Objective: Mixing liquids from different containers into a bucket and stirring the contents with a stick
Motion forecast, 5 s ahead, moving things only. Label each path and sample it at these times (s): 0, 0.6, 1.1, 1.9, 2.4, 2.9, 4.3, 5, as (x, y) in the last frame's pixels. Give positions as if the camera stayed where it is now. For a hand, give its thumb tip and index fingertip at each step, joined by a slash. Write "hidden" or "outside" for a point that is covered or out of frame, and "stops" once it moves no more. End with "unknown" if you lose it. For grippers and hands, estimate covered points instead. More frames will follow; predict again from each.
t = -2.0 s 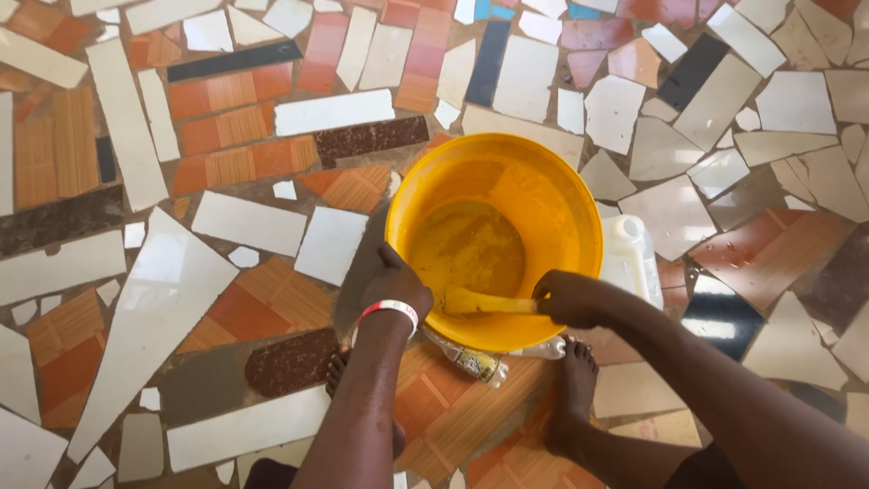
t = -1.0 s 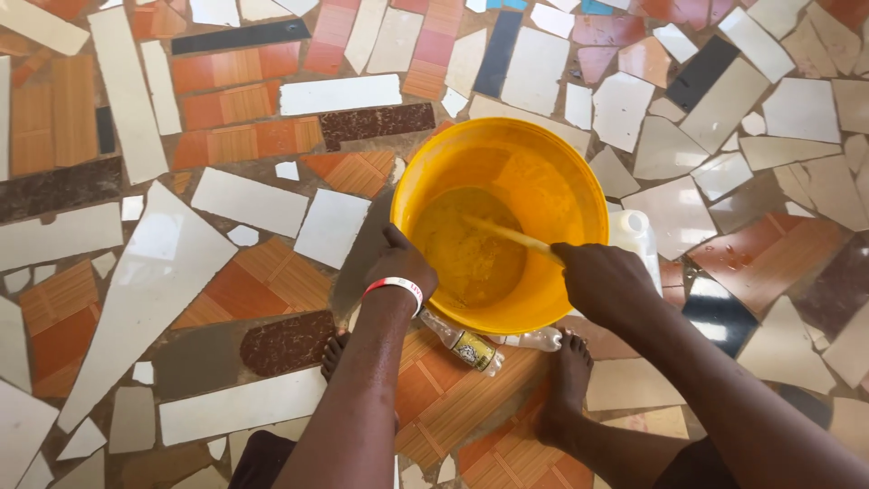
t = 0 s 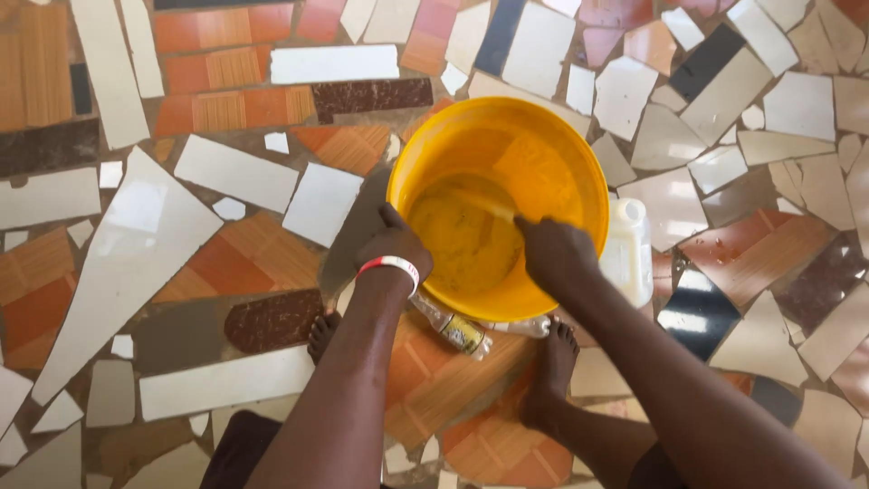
wooden stirring stick: (505, 215) (519, 231) (517, 211) (521, 208) (493, 277) (520, 219) (509, 229) (528, 280)
right hand: (542, 250)/(518, 223) (566, 258)/(550, 239) (566, 240)/(547, 226) (554, 253)/(553, 225) (555, 286)/(520, 272) (578, 249)/(547, 223) (542, 245)/(537, 250) (576, 296)/(572, 276)

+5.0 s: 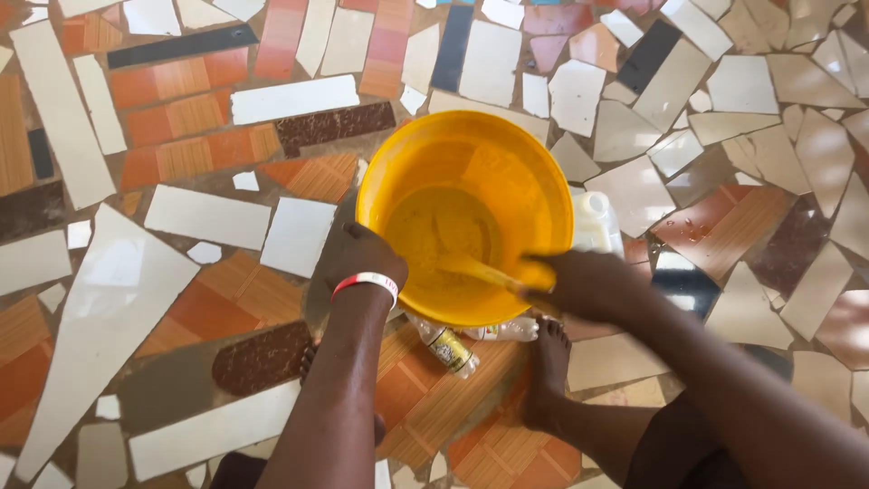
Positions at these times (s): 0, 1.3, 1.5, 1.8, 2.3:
white plastic jerrycan: (596, 225) (766, 262) (774, 317) (507, 390) (318, 337)
yellow plastic bucket: (464, 217) (449, 258) stops
left hand: (394, 257)/(352, 225) (486, 211)/(491, 188) (460, 286)/(497, 283) (271, 328)/(354, 277) (138, 278)/(208, 277)
right hand: (544, 289)/(540, 271) (827, 247)/(864, 230) outside (704, 403)/(630, 376) (449, 290)/(422, 309)

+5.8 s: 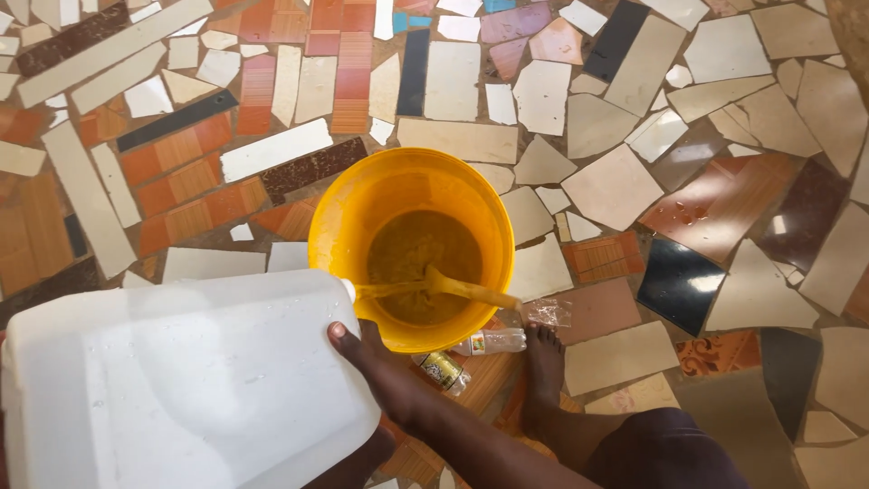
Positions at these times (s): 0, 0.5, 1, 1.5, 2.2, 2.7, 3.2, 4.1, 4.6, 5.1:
white plastic jerrycan: (190, 380) (195, 363) (210, 360) (219, 363) (239, 364) (241, 363) (244, 362) stops
right hand: (340, 326)/(343, 323) (349, 307)/(337, 304) (347, 321)/(349, 324) (349, 316)/(353, 318) (360, 313)/(369, 321) (357, 312)/(366, 321) (360, 310)/(367, 320) (365, 307)/(369, 321) stops

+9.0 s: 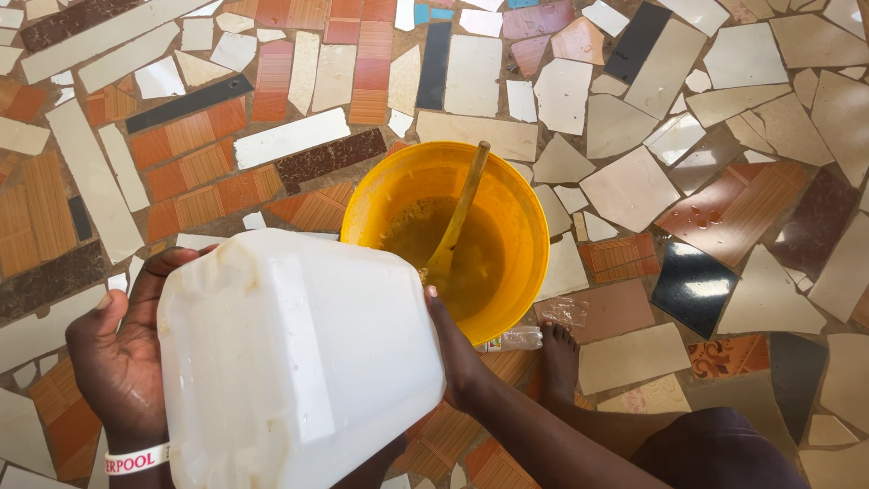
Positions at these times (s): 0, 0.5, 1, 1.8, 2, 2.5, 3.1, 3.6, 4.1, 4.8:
white plastic jerrycan: (299, 356) (298, 356) (297, 356) (270, 347) (267, 310) (245, 269) (294, 222) (278, 219) (302, 215) (213, 234)
left hand: (116, 303)/(187, 252) (115, 303)/(185, 254) (107, 307)/(176, 255) (117, 316)/(129, 301) (108, 314)/(133, 301) (106, 276)/(124, 247) (109, 284)/(145, 220) (135, 281)/(143, 215) (180, 271)/(181, 213) (134, 251)/(157, 228)
right hand: (424, 295)/(406, 314) (424, 295)/(405, 316) (422, 298)/(403, 318) (428, 290)/(405, 308) (440, 261)/(416, 271) (464, 204)/(434, 249) (486, 203)/(454, 226) (505, 207)/(485, 219) (507, 218)/(485, 230) (479, 223)/(444, 202)

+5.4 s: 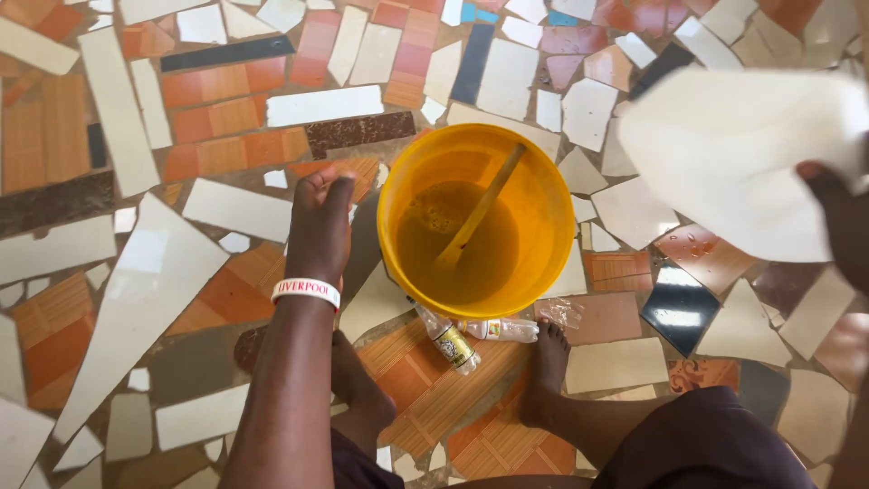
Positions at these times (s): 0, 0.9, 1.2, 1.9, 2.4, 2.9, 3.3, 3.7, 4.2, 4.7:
wooden stirring stick: (481, 208) (470, 192) (485, 233) (471, 202) (508, 254) (471, 202) (510, 252) (501, 261) (480, 202) (451, 265)
white plastic jerrycan: (744, 163) (606, 253) stops
yellow plastic bucket: (475, 221) (487, 215) (479, 220) (482, 216) (487, 219) (496, 211) (480, 219) (476, 242) (483, 236) (490, 236)
left hand: (343, 178)/(334, 172) (426, 233)/(403, 210) (393, 242)/(379, 221) (398, 233)/(385, 207) (406, 244)/(384, 226) (419, 272)/(389, 248) (405, 286)/(367, 260) (398, 234)/(372, 211) (403, 229)/(376, 219) (405, 227)/(375, 199)
right hand: (794, 168)/(809, 148) (499, 219)/(480, 195) (524, 223)/(528, 224) (540, 218)/(506, 197) (551, 280)/(548, 256) (519, 217)/(520, 217) (552, 272)/(552, 273) (550, 267)/(549, 270) (541, 239)/(542, 224) (515, 287)/(495, 274)

